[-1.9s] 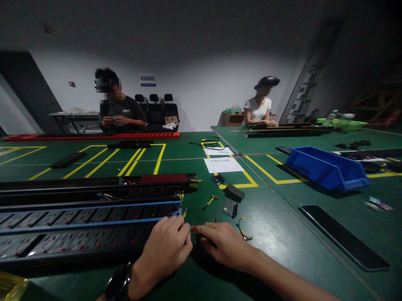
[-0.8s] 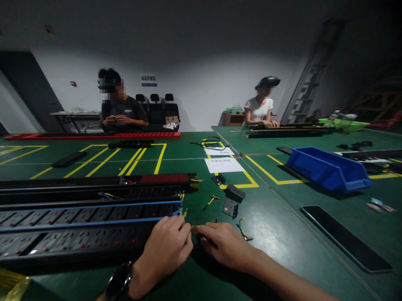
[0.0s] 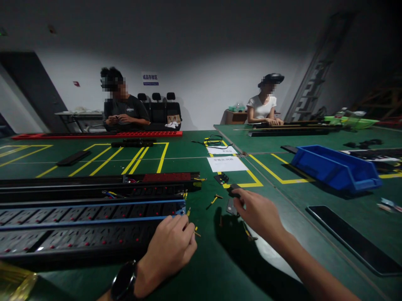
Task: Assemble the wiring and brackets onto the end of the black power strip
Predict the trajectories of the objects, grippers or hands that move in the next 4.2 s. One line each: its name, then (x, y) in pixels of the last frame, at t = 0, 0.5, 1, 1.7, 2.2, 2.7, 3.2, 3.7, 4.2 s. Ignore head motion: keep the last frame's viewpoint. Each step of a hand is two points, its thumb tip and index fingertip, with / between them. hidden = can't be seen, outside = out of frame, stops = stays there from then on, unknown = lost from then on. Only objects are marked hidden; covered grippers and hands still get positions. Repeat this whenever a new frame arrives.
dark metal bracket with slots: (232, 207) (233, 206) (241, 206) (215, 221) (202, 231) (199, 232) stops
left hand: (189, 232)/(190, 239) (189, 232)/(190, 238) (189, 232)/(190, 239) (193, 233)/(191, 238) (196, 238)/(191, 237) (191, 235)/(190, 237) stops
right hand: (237, 199)/(231, 194) (240, 201)/(244, 204) (249, 209)/(238, 197) (223, 215)/(219, 216) (202, 230)/(202, 228) (204, 234)/(204, 238) (206, 235)/(202, 237) (206, 236)/(204, 241) (207, 238)/(205, 242)

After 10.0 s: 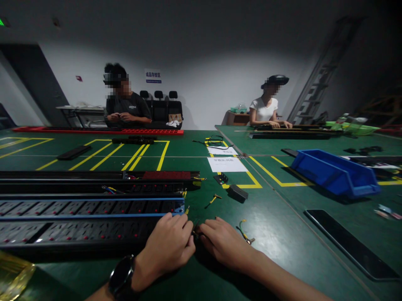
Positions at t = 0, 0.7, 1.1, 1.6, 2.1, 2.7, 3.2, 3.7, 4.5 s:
right hand: (205, 236)/(203, 240) (204, 236)/(202, 240) (205, 236)/(203, 240) (205, 236)/(202, 240) (205, 236)/(202, 240) (205, 236)/(203, 240) (205, 235)/(203, 240) (205, 236)/(202, 241) (224, 216)/(218, 217)

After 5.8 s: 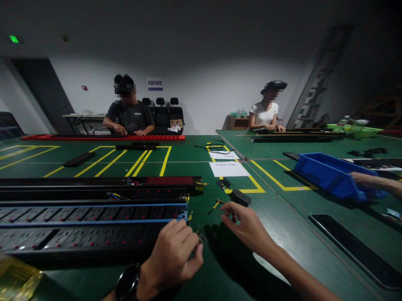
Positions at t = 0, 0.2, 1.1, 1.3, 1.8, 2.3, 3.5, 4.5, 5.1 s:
left hand: (198, 241)/(196, 252) (206, 248)/(204, 248) (186, 204)/(186, 209) (183, 191)/(183, 191) (183, 190)/(183, 191) (183, 193)/(183, 195) (188, 191)/(184, 194) (190, 192)/(185, 197) (190, 192)/(184, 197)
right hand: (223, 216)/(221, 214) (211, 227)/(214, 226) unknown

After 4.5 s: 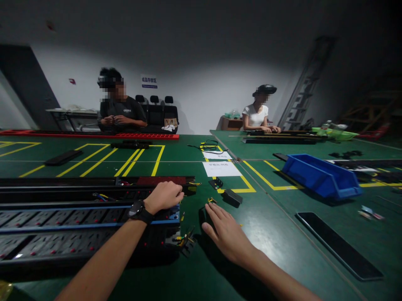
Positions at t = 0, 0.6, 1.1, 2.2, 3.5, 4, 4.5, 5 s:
black metal bracket plate: (232, 198) (231, 197) (241, 192) hidden (239, 197) (226, 199) (211, 201) (201, 199)
right hand: (202, 226)/(202, 208) (231, 201)/(229, 187) (242, 188)/(241, 185) unknown

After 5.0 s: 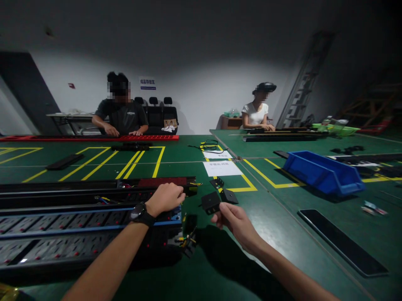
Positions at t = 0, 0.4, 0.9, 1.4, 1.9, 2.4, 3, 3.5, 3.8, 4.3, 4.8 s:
black metal bracket plate: (202, 200) (196, 198) (188, 198) (188, 201) (189, 200) (184, 201) hidden hidden hidden hidden hidden
curved yellow-green ground wire: (241, 232) (241, 232) (241, 232) (241, 232) (241, 232) (241, 232) (241, 232) (241, 232) (241, 232) (220, 204) (211, 202)
left hand: (184, 194)/(178, 199) (183, 194)/(179, 198) (182, 195)/(179, 198) (181, 194)/(179, 198) (182, 195)/(179, 198) (179, 193)/(178, 199) (179, 192)/(177, 198) (179, 192)/(176, 199) (179, 192)/(177, 199) (185, 188)/(182, 196) (203, 210)/(199, 210)

